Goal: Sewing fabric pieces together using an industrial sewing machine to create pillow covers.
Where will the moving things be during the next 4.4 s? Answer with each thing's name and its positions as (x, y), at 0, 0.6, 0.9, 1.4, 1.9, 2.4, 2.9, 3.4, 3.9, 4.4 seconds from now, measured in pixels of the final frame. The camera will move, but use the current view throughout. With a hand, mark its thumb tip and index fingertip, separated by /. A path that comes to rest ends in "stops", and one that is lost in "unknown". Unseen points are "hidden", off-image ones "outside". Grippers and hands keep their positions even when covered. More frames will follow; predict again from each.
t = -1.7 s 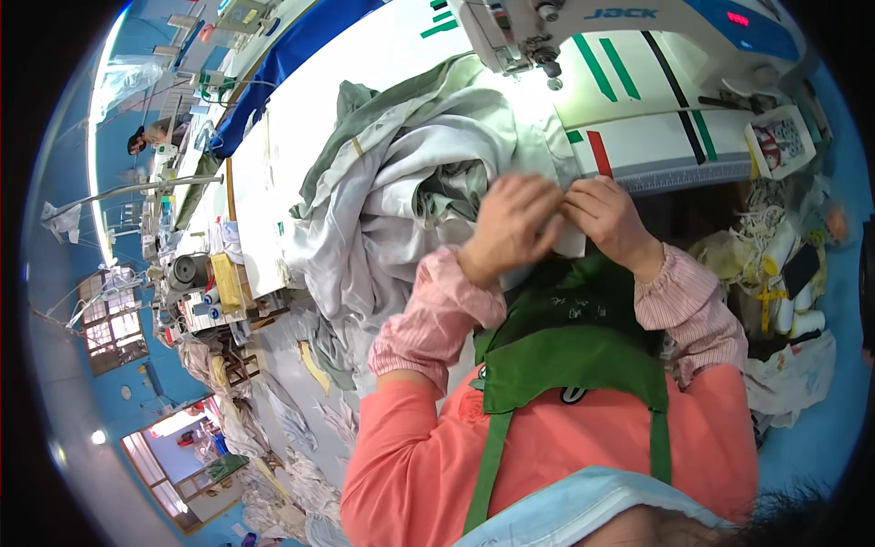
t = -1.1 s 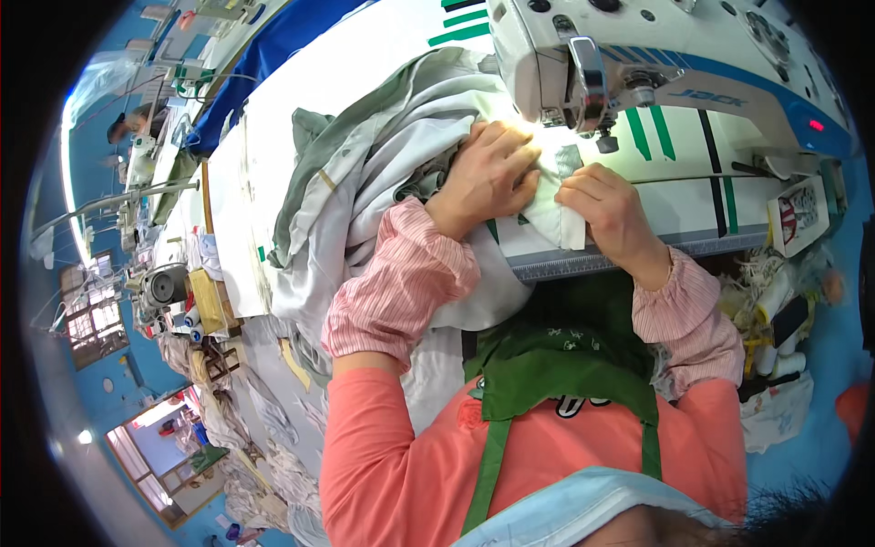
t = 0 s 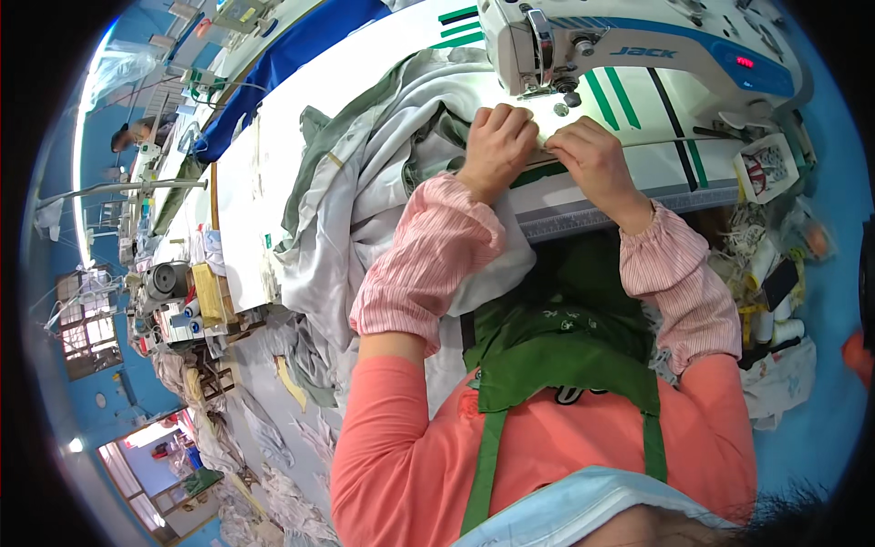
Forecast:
white and grey-green fabric cover: (383, 171) (391, 148) (386, 142) (380, 132) (377, 135) (373, 142) (383, 154) (402, 166) (421, 157) (469, 228)
left hand: (532, 143)/(529, 132) (501, 181)/(518, 165) (494, 158)/(513, 144) (490, 132)/(500, 122) (482, 127)/(492, 118) (473, 146)/(478, 139) (492, 133)/(496, 129) (525, 158)/(512, 142) (519, 161)/(510, 135) (488, 168)/(495, 145)
right hand: (558, 153)/(556, 145) (560, 173)/(555, 166) (552, 153)/(551, 148) (543, 126)/(542, 120) (549, 124)/(544, 116) (547, 129)/(547, 120) (530, 177)/(518, 164) (563, 172)/(558, 165) (566, 189)/(561, 178) (699, 326)/(703, 321)

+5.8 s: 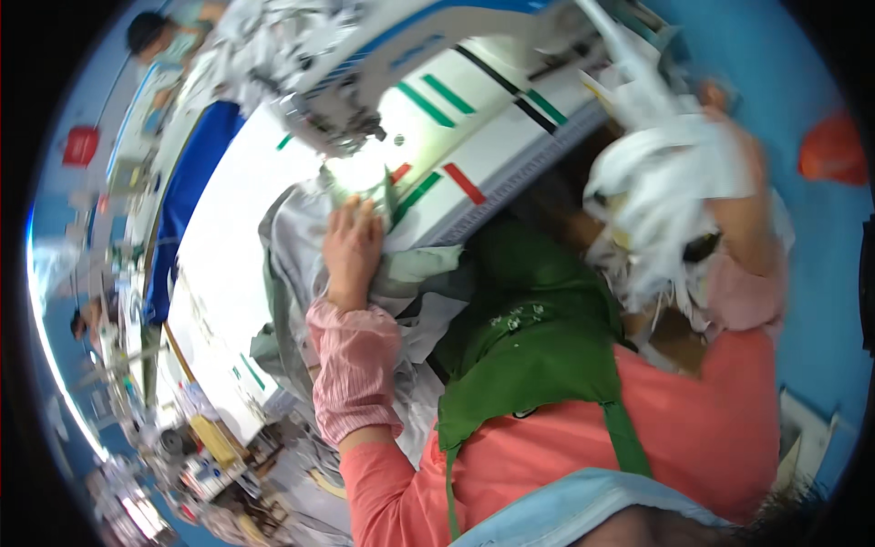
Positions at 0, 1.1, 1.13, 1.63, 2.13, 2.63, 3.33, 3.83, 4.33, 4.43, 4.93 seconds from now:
white and grey-green fabric cover: (308, 267) (306, 260) (306, 261) (303, 258) (313, 257) (301, 259) (292, 248) stops
bundle of white fabric strips: (663, 191) (486, 68) (492, 62) (507, 53) (493, 56) (480, 59) (479, 75) stops
single white fabric strip: hidden hidden hidden hidden (454, 88) (419, 128) (389, 169) hidden hidden hidden hidden
left hand: (375, 216)/(372, 200) (377, 214)/(373, 202) (376, 215)/(372, 203) (379, 215)/(375, 205) (459, 148)/(445, 125) (360, 201)/(360, 201) (373, 186)/(374, 184) (354, 189)/(354, 183) stops
right hand: (687, 152)/(684, 120) (464, 105)/(441, 76) (464, 119)/(440, 89) (470, 79)/(463, 71) (473, 93)/(470, 86) (463, 80)/(467, 79) (428, 180)/(407, 175) (410, 165)/(420, 124) (435, 139)/(443, 94) stops

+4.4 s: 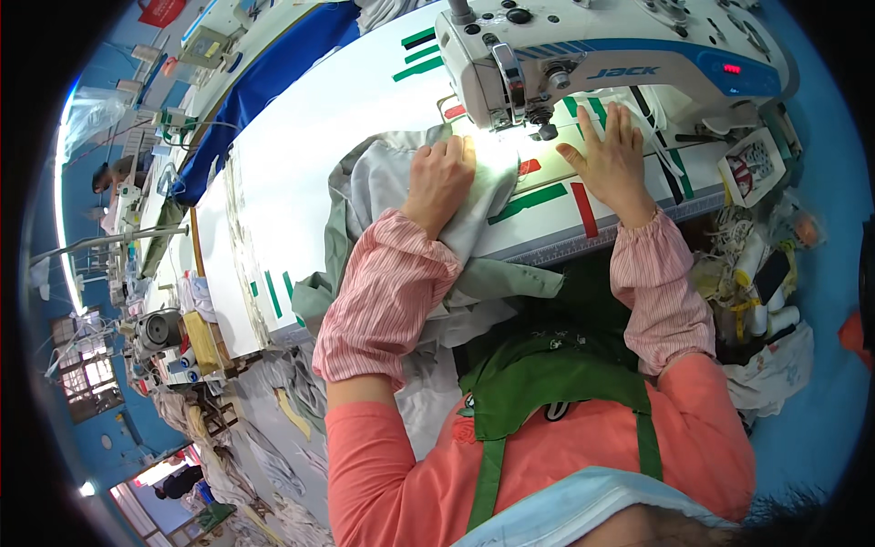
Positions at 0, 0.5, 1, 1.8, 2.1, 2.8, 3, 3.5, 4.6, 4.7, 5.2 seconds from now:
white and grey-green fabric cover: (379, 191) (375, 190) (375, 191) (375, 193) (373, 193) (390, 277) (377, 322) (276, 398) (424, 431) (416, 432) (421, 427)
right hand: (562, 146)/(585, 107) (564, 146)/(583, 106) (540, 128)/(550, 109) (530, 127)/(539, 123) (504, 160)/(524, 161) (497, 133)/(477, 136) (435, 254)/(415, 246) (604, 413)/(556, 360) (523, 540)/(518, 528) (538, 530)/(531, 519) (526, 310)/(504, 287)

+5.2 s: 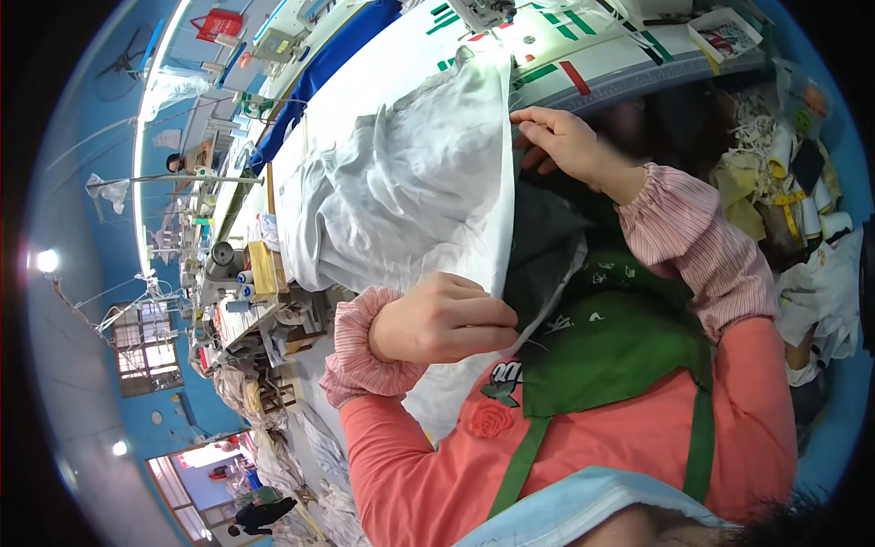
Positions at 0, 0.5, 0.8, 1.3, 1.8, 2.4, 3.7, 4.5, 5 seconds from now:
white and grey-green fabric cover: (417, 191) (422, 186) (431, 181) (437, 179) (461, 199) (469, 159) (468, 131) (440, 165) (450, 154)
left hand: (493, 340)/(507, 330) (518, 353)/(529, 341) (530, 353)/(537, 341) (537, 354)/(547, 342) (467, 164)/(458, 139) (420, 135)/(405, 114) (417, 71)/(402, 61) (422, 175)/(418, 169) (383, 148)/(382, 149)
right hand: (524, 127)/(509, 123) (532, 126)/(518, 127) (546, 115)/(535, 112) (533, 128)/(526, 131) (557, 211)/(548, 213) (583, 233)/(585, 235) (559, 188)/(560, 189) (583, 237)/(574, 233) (584, 242)/(584, 244)

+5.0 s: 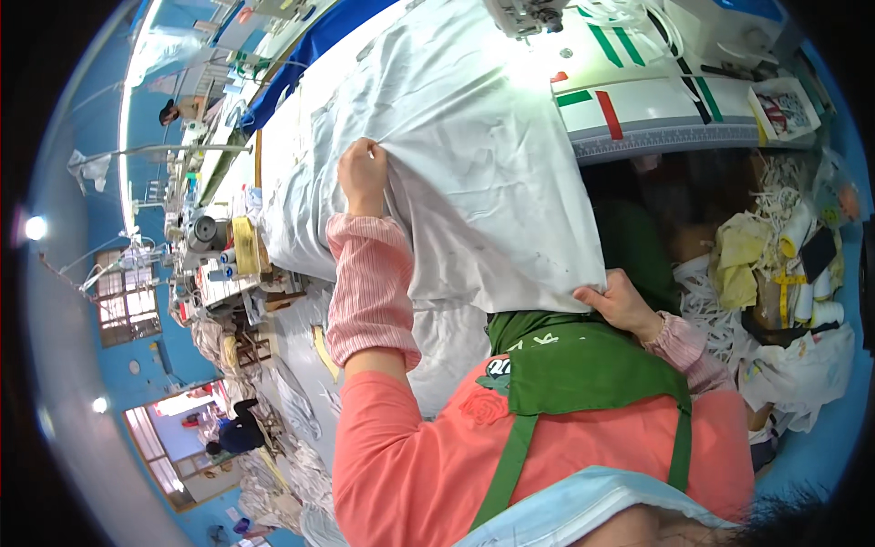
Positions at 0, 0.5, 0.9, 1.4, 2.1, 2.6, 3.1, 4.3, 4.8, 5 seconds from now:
white and grey-green fabric cover: (451, 171) (453, 159) (454, 147) (461, 142) (461, 133) (456, 115) (453, 100) (406, 115) (362, 137) (343, 225)
left hand: (379, 148)/(377, 147) (390, 139)/(388, 142) (389, 108)/(386, 113) (383, 73)/(378, 79) (379, 56)/(375, 64) (373, 33)/(369, 38) (370, 17)/(369, 20) (357, 43)/(359, 25) (343, 178)/(329, 160) (572, 249)/(573, 221)
right hand: (575, 292)/(574, 290) (574, 290)/(588, 291) (574, 255)/(577, 248) (571, 235)/(572, 227) (571, 254)/(574, 255) (556, 241)/(558, 236) (553, 241)/(565, 241) (458, 272)/(451, 273) (408, 208)/(400, 202) (391, 39)/(357, 39)

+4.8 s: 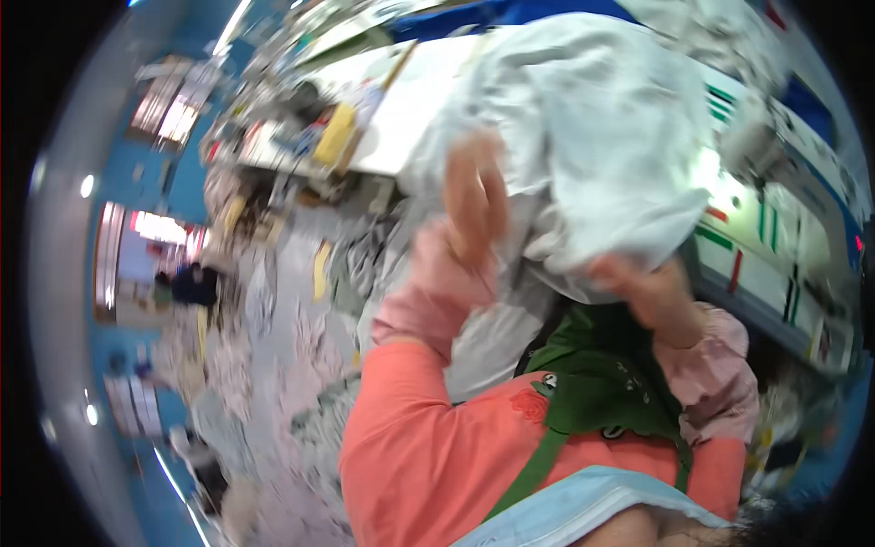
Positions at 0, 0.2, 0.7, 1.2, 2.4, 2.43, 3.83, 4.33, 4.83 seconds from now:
white and grey-green fabric cover: (588, 164) (482, 213) (446, 213) (559, 221) (583, 185) (605, 192) (593, 143) (567, 160) (581, 227)
left hand: (514, 172)/(518, 148) (660, 354)/(674, 334) (412, 212)/(428, 201) (541, 171)/(533, 141) (530, 196)/(527, 166) unknown
right hand: (594, 260)/(582, 245) (705, 136)/(678, 104) (670, 290)/(648, 239) (602, 382)/(611, 377) (627, 307)/(636, 315) (627, 307)/(636, 317) (634, 332)/(634, 333) (604, 314)/(599, 302) (601, 444)/(602, 429)

